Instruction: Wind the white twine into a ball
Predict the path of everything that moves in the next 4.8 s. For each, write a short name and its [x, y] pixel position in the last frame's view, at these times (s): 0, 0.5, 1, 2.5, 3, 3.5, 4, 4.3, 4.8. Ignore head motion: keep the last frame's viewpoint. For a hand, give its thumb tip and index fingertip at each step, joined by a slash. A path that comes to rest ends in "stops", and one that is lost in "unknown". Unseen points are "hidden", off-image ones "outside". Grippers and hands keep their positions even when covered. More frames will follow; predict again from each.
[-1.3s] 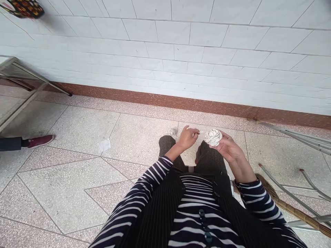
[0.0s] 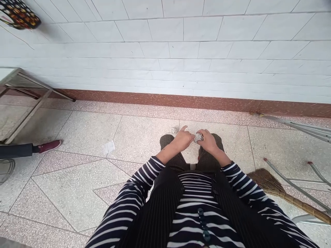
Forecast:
ball of white twine: [199, 138] [204, 135] [203, 140] [201, 143] [207, 141] [218, 133] [218, 121] [199, 149] [200, 152]
left hand: [193, 137]/[192, 142] [197, 141]/[197, 145] [195, 145]/[195, 147] [196, 135]/[196, 137] [198, 142]/[201, 143] [198, 138]/[198, 145] [198, 146]/[196, 152] [196, 143]/[196, 145] [197, 149]/[199, 151]
right hand: [199, 141]/[197, 135] [205, 138]/[206, 132] [202, 144]/[202, 138] [202, 146]/[200, 139] [209, 145]/[206, 135] [219, 138]/[219, 127] [213, 127]/[219, 119] [200, 153]/[197, 144] [202, 155]/[200, 145]

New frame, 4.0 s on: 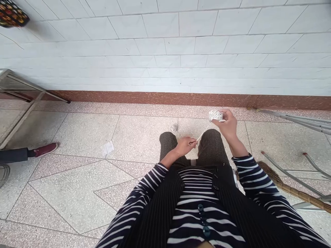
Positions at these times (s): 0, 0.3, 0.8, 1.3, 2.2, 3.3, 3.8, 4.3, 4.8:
ball of white twine: [216, 116] [198, 144] [200, 147] [213, 135] [246, 121] [224, 126] [224, 122] [230, 123] [203, 126]
left hand: [197, 142]/[195, 148] [195, 139]/[195, 140] [196, 145]/[199, 146] [194, 142]/[197, 144] [183, 125]/[184, 125] [200, 126]/[203, 123] [198, 133]/[198, 138] [186, 130]/[189, 133] [201, 130]/[205, 124]
right hand: [211, 121]/[216, 114] [199, 148]/[197, 140] [201, 150]/[199, 140] [214, 138]/[214, 129] [247, 127]/[251, 116] [224, 131]/[226, 118] [223, 126]/[226, 117] [230, 127]/[234, 116] [203, 130]/[205, 120]

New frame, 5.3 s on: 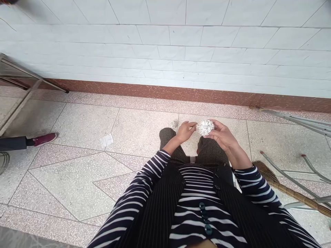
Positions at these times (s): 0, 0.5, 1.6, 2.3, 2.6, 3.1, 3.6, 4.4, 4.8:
ball of white twine: [205, 127] [212, 119] [194, 152] [196, 142] [193, 144] [202, 136] [204, 134] [211, 141] [272, 140]
left hand: [195, 127]/[199, 125] [194, 138]/[195, 138] unknown
right hand: [206, 131]/[207, 122] [209, 125]/[213, 115] [196, 157]/[194, 147] [199, 148]/[199, 139] [196, 150]/[195, 139] [201, 143]/[203, 133] [203, 139]/[204, 131] [210, 147]/[213, 134] [267, 145]/[274, 130]

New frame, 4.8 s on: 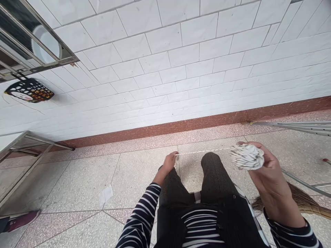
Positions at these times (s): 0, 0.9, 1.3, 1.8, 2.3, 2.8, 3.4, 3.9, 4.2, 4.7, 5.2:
ball of white twine: [247, 156] [273, 133] [211, 148] [195, 167] [196, 179] stops
left hand: [176, 156]/[179, 154] [162, 155]/[165, 153] [174, 147]/[176, 144] [196, 173]/[197, 175] [195, 187]/[196, 186] [194, 185]/[196, 186] unknown
right hand: [244, 163]/[247, 146] [263, 139]/[274, 133] [209, 153]/[213, 143] [193, 170]/[195, 163] [195, 181]/[196, 175] [194, 180]/[195, 175] [194, 179]/[195, 175] [195, 178]/[195, 174] [194, 182]/[193, 176] stops

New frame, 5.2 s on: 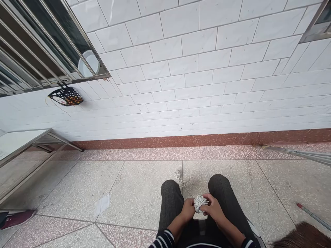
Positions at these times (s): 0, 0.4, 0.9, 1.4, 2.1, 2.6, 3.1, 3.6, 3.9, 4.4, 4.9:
ball of white twine: [201, 203] [200, 203] [202, 197] [203, 197] [209, 178] [201, 210] [211, 177] [202, 199] [205, 198] [211, 190] [224, 176]
left hand: [203, 207]/[201, 210] [203, 206]/[201, 210] [204, 205]/[203, 211] [203, 202]/[203, 208] [200, 200]/[199, 209] [200, 196]/[198, 199] [200, 195]/[201, 202] [199, 192]/[200, 195] [200, 187]/[203, 188] [196, 184]/[200, 184] [191, 183]/[194, 185]
right hand: [201, 208]/[200, 200] [201, 208]/[199, 200] [202, 201]/[202, 193] [203, 200]/[203, 193] [208, 184]/[208, 175] [204, 217]/[199, 205] [209, 181]/[213, 174] [204, 201]/[203, 197] [209, 201]/[206, 193] [215, 194]/[206, 179] [228, 181]/[220, 167]

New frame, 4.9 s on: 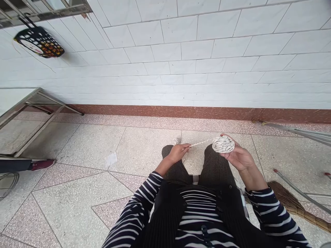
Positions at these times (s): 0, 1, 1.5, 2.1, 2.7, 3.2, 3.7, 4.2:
ball of white twine: [223, 145] [296, 150] [216, 141] [218, 131] [202, 154] [205, 149] [205, 155] [210, 154]
left hand: [189, 148]/[191, 150] [171, 111]/[174, 110] [205, 140]/[209, 134] [195, 160]/[195, 166] [195, 151]/[197, 154] [198, 158]/[200, 160] [197, 150]/[199, 149] [189, 144]/[195, 142]
right hand: [227, 148]/[221, 136] [303, 153]/[298, 135] [220, 144]/[218, 134] [212, 134]/[219, 127] [204, 159]/[204, 148] [204, 155]/[204, 146] [208, 158]/[205, 147] [213, 156]/[206, 147]

